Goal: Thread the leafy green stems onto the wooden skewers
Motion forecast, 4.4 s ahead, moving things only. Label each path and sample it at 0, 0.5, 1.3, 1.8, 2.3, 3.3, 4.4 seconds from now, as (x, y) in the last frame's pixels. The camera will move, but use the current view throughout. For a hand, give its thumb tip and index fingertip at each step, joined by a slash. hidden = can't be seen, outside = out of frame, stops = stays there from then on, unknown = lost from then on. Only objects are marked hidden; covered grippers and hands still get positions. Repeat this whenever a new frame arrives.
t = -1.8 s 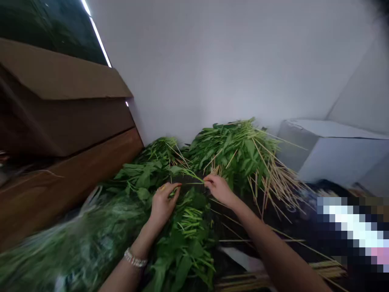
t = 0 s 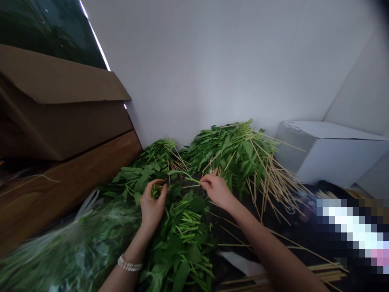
leafy green stem: (184, 174) (181, 180) (181, 181) (182, 188) (182, 192) (189, 170) (183, 199)
left hand: (166, 186)/(163, 183) (174, 190)/(176, 187) (174, 190)/(177, 188) (175, 192)/(179, 184) (178, 196)/(181, 192) (169, 188)/(170, 188) (184, 200)/(188, 199)
right hand: (203, 184)/(199, 185) (198, 188)/(194, 189) (199, 184)/(197, 185) (193, 192)/(192, 195) (191, 194)/(190, 197) (203, 180)/(197, 179) (191, 198)/(188, 201)

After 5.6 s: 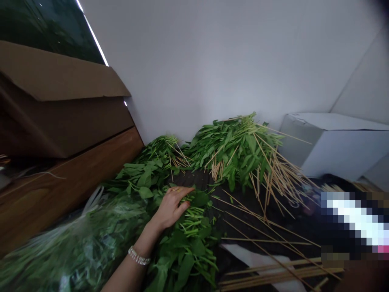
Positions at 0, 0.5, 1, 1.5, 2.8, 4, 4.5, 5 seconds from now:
leafy green stem: hidden hidden hidden (165, 165) (179, 166) (191, 168) (191, 166) (187, 173)
left hand: (189, 201)/(196, 191) (192, 198)/(197, 189) (191, 199)/(195, 193) (190, 199)/(194, 196) (189, 199)/(193, 187) (181, 189)/(185, 191) (176, 187)/(181, 190) (176, 186)/(179, 182)

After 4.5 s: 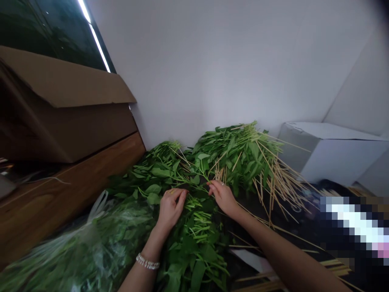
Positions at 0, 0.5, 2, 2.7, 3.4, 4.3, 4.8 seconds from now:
leafy green stem: (198, 171) (194, 178) (198, 177) (196, 181) (200, 179) (200, 181) (200, 184)
left hand: (185, 191)/(189, 194) (185, 190)/(187, 187) (195, 185)/(199, 180) (189, 182)/(193, 182) (194, 186)/(195, 177) (200, 190)/(203, 190) (190, 183)/(191, 181)
right hand: (211, 185)/(206, 185) (208, 186)/(207, 190) (209, 182)/(205, 188) (204, 187)/(200, 191) (209, 183)/(206, 186) (206, 190)/(204, 195) (217, 190)/(212, 189)

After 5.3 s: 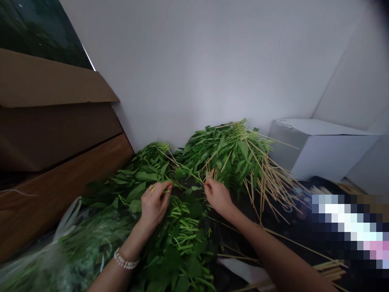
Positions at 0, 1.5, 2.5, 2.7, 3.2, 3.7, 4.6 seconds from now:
leafy green stem: (189, 173) (179, 186) (182, 188) (182, 191) (173, 184) hidden hidden
left hand: (170, 188)/(172, 185) (156, 179)/(160, 179) (183, 199)/(185, 199) (183, 194)/(186, 195) (164, 182)/(168, 185) (174, 195)/(178, 192) (176, 199)/(191, 188)
right hand: (206, 187)/(204, 188) (196, 191)/(194, 196) (190, 198)/(191, 203) (189, 196)/(185, 199) (199, 189)/(202, 198) (198, 192)/(197, 196) (195, 184)/(195, 192)

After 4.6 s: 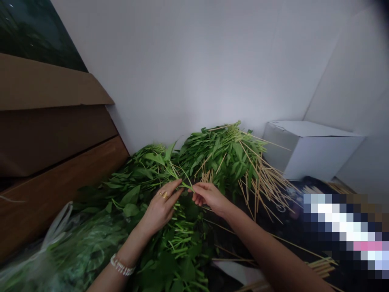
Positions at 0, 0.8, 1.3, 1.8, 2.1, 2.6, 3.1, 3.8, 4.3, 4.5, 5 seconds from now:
leafy green stem: (172, 170) (167, 178) (168, 185) (173, 172) (172, 175) (164, 185) (164, 186) (166, 185) (177, 170) (177, 170) (175, 191)
left hand: (171, 202)/(187, 190) (167, 190)/(171, 183) (169, 194)/(172, 190) unknown
right hand: (191, 187)/(190, 195) (188, 192)/(189, 198) (188, 194)/(189, 199) (192, 187)/(192, 193) (192, 188)/(191, 191) (187, 195)/(185, 194) (184, 197)/(184, 197) (186, 197)/(183, 199) (196, 186)/(190, 190) (194, 188)/(190, 192) (195, 193)/(192, 195)

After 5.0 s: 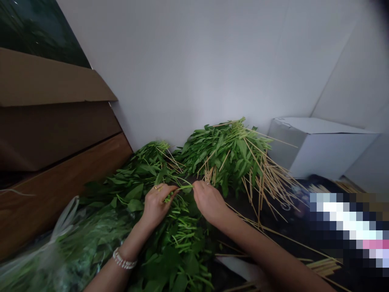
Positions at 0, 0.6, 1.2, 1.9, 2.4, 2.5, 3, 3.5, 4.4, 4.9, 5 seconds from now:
leafy green stem: (177, 187) (179, 196) (180, 204) hidden hidden hidden hidden hidden hidden hidden hidden
leafy green stem: hidden hidden hidden hidden (172, 183) (170, 183) (172, 176) (166, 183) (163, 184) (174, 172) (174, 173)
left hand: (175, 191)/(177, 189) (182, 196)/(189, 185) (185, 200)/(183, 206) (195, 219)/(193, 197) (190, 206)/(195, 201) (190, 207)/(195, 200) (181, 190)/(185, 189) (182, 193)/(182, 198) (181, 191)/(183, 192) (166, 184)/(168, 180) (163, 183)/(165, 179)
right hand: (197, 190)/(195, 192) (190, 198)/(189, 197) (190, 202)/(187, 204) (202, 191)/(197, 187) (178, 186)/(182, 184) (177, 184)/(180, 182) (197, 179)/(195, 180) (191, 197)/(190, 196) (187, 197)/(184, 200) (198, 189)/(196, 190) (198, 189)/(197, 190)

